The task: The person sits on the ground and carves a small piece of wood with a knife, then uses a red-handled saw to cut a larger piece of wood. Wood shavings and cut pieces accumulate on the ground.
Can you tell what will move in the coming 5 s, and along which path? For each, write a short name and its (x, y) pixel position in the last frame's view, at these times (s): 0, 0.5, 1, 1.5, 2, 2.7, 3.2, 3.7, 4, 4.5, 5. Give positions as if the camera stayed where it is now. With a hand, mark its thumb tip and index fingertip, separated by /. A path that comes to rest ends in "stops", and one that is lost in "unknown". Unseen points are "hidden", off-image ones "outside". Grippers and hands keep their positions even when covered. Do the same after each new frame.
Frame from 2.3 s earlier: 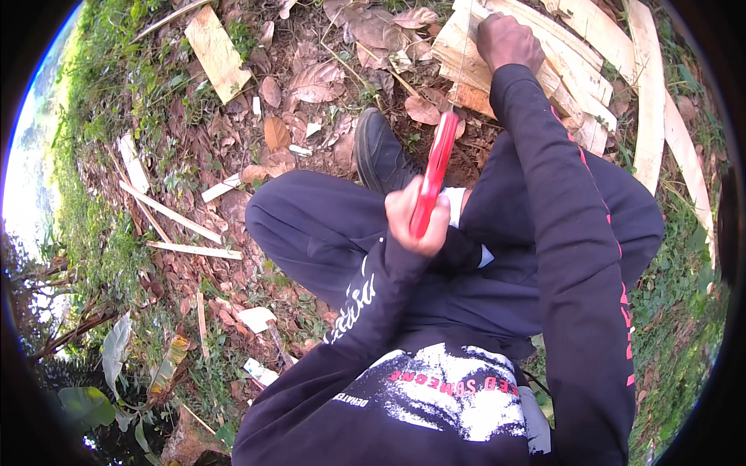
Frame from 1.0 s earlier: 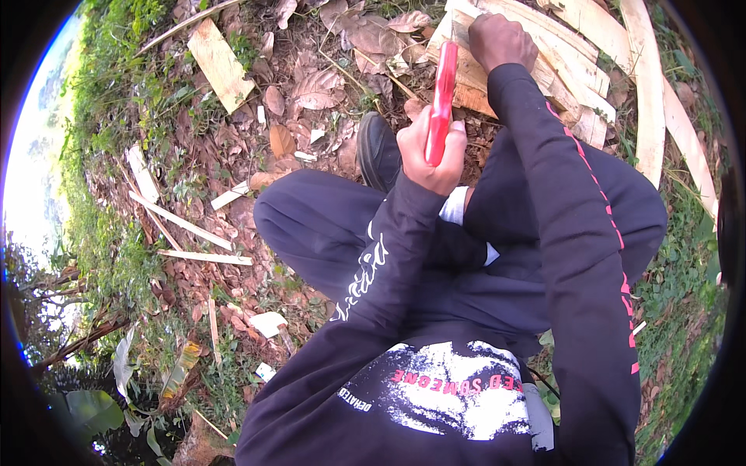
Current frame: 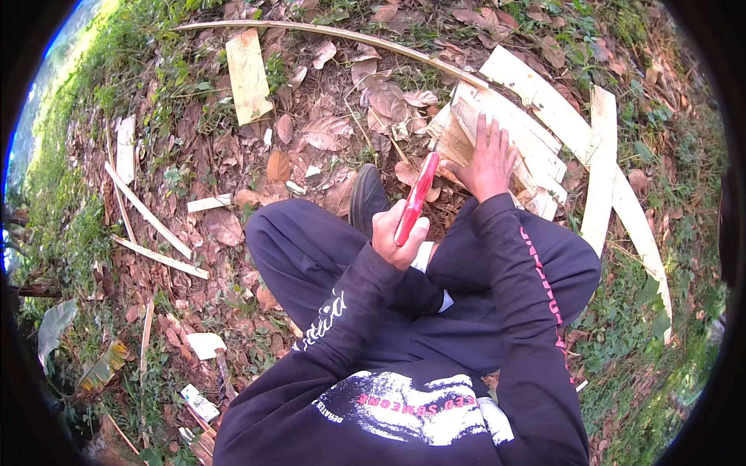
red-handled hand saw: (431, 162) (445, 157) (445, 159) (444, 163) (450, 163) (442, 182) (439, 144) (435, 173) (434, 171) (430, 166) (440, 170)
left hand: (426, 223)/(414, 222) (433, 220)/(425, 218) (434, 226)/(429, 221) (433, 233)/(433, 220) (436, 233)/(436, 221) (426, 255)/(423, 242) (428, 205)/(429, 198) (427, 238)/(425, 230) (423, 236)/(422, 226) (419, 236)/(419, 227) (427, 235)/(427, 226)
right hand: (450, 163)/(485, 113) (460, 159)/(479, 103) (461, 158)/(480, 110) (461, 157)/(471, 104) (482, 119)/(496, 122) (493, 110)/(494, 126) (487, 114)/(486, 127) (483, 113)/(479, 129) (484, 112)/(478, 128) (485, 112)/(479, 128) (480, 107)/(473, 123)

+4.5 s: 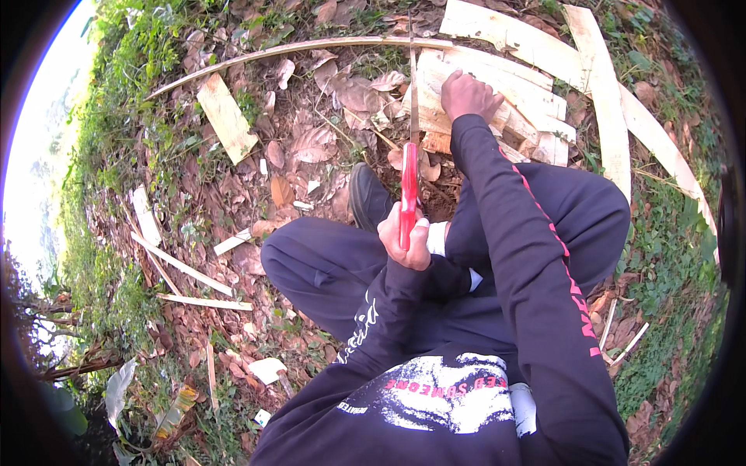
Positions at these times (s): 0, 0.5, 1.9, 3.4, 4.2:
red-handled hand saw: (411, 148) (423, 149) (417, 125) (423, 165) (415, 177)
left hand: (421, 223)/(419, 213) (429, 220)/(427, 210) (426, 192)/(426, 182) (428, 230)/(425, 210) (419, 237)/(418, 211)

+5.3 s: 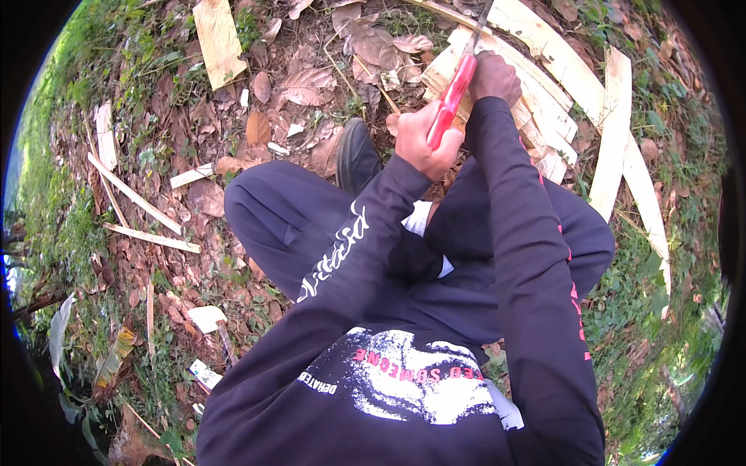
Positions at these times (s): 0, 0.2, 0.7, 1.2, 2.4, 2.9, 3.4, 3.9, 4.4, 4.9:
red-handled hand saw: (467, 65) (434, 136) (398, 127) (428, 115) (437, 130) (425, 150) (441, 69) (476, 63) (425, 151) (421, 122)
left hand: (445, 136)/(444, 133) (416, 206)/(420, 192) (389, 207)/(383, 202) (411, 187)/(406, 188) (421, 198)/(421, 184) (413, 209)/(417, 188) (442, 140)/(445, 140) (460, 129)/(453, 129) (411, 216)/(409, 202) (388, 192)/(390, 183)

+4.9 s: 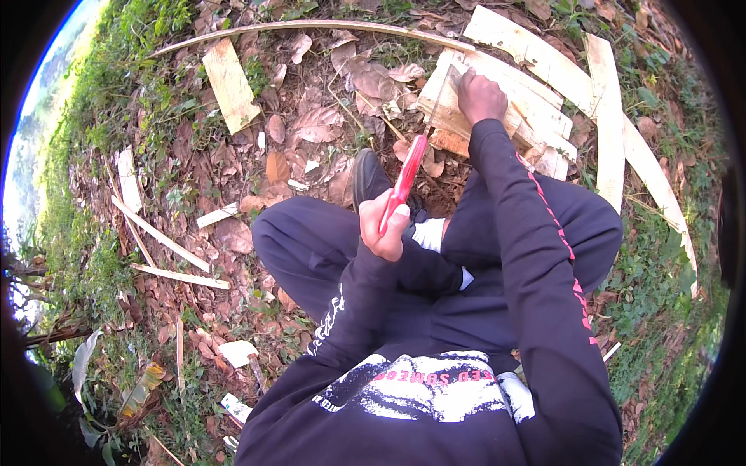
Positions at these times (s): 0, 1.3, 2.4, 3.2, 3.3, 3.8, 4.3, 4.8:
red-handled hand saw: (421, 143) (430, 163) (438, 125) (443, 100) (442, 101) (440, 87) (437, 108) (437, 148)
left hand: (400, 211)/(401, 204) (430, 228)/(428, 226) (431, 191)/(432, 180) (445, 166)/(443, 157) (443, 171)/(442, 161) (440, 149)/(436, 153) (435, 176)/(436, 170) (433, 219)/(435, 200)
right hand: (468, 69)/(469, 88) (448, 122)/(476, 81) (475, 74)/(478, 91) (463, 66)/(467, 83) (466, 67)/(465, 83) stops

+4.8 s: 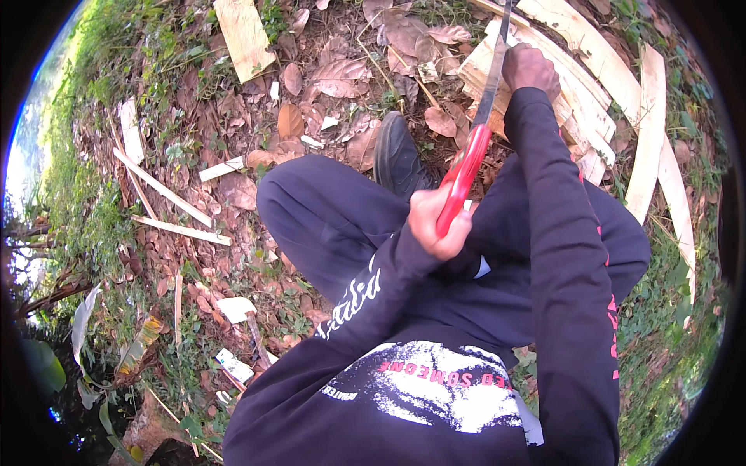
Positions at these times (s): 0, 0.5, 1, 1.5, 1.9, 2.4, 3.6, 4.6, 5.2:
red-handled hand saw: (480, 129) (467, 142) (478, 111) (488, 78) (488, 84) (494, 71) (485, 63) (467, 129) (478, 105)
left hand: (464, 208)/(469, 187) (454, 214)/(457, 201) (458, 181)/(461, 174) (470, 159)/(466, 160) (466, 158)/(465, 153) (486, 146)/(483, 146) (475, 143)/(471, 146) (449, 202)/(448, 199) (459, 175)/(461, 167)

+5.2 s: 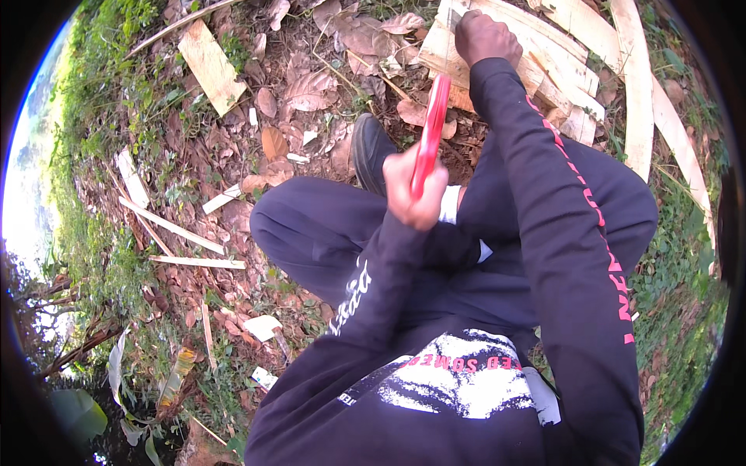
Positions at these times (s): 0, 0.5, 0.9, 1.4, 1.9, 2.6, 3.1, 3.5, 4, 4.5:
red-handled hand saw: (442, 90) (447, 33) (446, 33) (447, 60) (440, 117) (449, 59) (438, 110) (435, 39) (449, 49) (450, 41)
left hand: (436, 164)/(437, 156) (443, 120)/(444, 125) (445, 120)/(443, 125) (444, 148)/(442, 151) (437, 188)/(439, 179) (453, 144)/(451, 148) (438, 181)/(440, 170) (441, 121)/(442, 126) (446, 129)/(443, 130) (433, 105)/(442, 96)
right hand: (473, 12)/(476, 28) (471, 15)/(476, 26) (473, 15)/(477, 29) (477, 16)/(481, 30) (480, 16)/(485, 31) (477, 16)/(480, 29) (480, 19)/(479, 37) (470, 16)/(472, 31) (473, 90)/(484, 37) (476, 83)/(470, 33)

